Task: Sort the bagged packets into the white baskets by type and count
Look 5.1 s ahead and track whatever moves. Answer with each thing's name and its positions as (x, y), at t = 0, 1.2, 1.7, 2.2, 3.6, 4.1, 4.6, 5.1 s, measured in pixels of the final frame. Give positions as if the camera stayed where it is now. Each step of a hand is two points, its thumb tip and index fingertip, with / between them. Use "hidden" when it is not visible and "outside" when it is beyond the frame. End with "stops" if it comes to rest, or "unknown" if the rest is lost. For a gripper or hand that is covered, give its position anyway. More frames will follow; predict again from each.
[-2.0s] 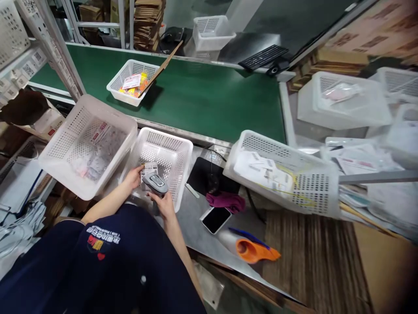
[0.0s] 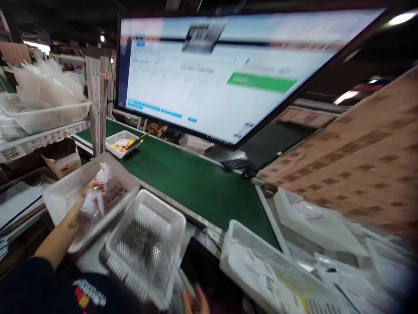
clear plastic packet: (98, 188) (128, 259) (167, 238) (154, 231) hidden hidden hidden hidden
clear plastic packet: (92, 203) (108, 263) (105, 260) (140, 247) hidden hidden hidden hidden
bagged pink and blue items: (83, 207) (83, 207) (83, 207) (83, 207) (120, 221) (132, 239) (121, 240) (124, 237)
clear plastic packet: hidden hidden hidden hidden (137, 228) (150, 244) (153, 253) (152, 236)
left hand: (106, 181)/(109, 180) (132, 239)/(138, 262) (132, 234)/(141, 253) unknown
right hand: (185, 270)/(191, 270) (132, 256)/(133, 245) (161, 242)/(178, 231) (142, 251)/(143, 249) (134, 238)/(141, 225) (149, 244)/(157, 251) (158, 250)/(166, 256) (135, 242)/(134, 240)

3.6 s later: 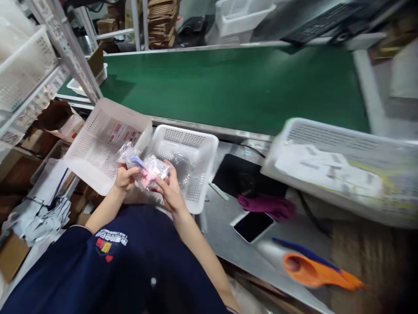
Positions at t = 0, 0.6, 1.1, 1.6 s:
bagged pink and blue items: (140, 167) (158, 176) (149, 179) (150, 176)
clear plastic packet: (157, 167) (175, 176) (181, 182) (178, 169)
left hand: (139, 167)/(132, 156) (161, 179)/(151, 168) (154, 181)/(146, 171) (155, 179)/(148, 171)
right hand: (155, 177)/(162, 163) (174, 177)/(186, 179) (185, 179)/(197, 181) (159, 179)/(160, 177)

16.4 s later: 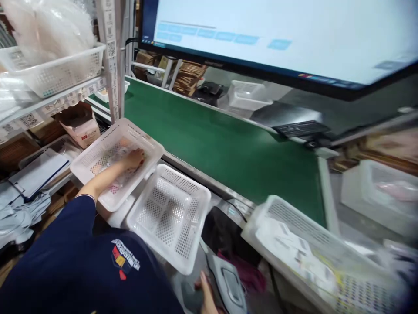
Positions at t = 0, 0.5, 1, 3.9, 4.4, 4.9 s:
clear packets of white items: hidden hidden hidden hidden (135, 177) (162, 218)
left hand: (141, 163)/(142, 164) (143, 160)/(143, 161) (181, 175)/(183, 177) (119, 182)/(125, 173) (135, 174)/(133, 166) (161, 217)/(162, 203)

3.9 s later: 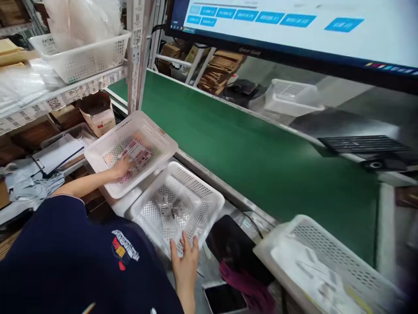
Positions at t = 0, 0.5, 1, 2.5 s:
clear packets of white items: hidden (145, 168) (167, 211) hidden
left hand: (128, 172)/(136, 164) (145, 164)/(144, 157) (166, 209)/(168, 197) unknown

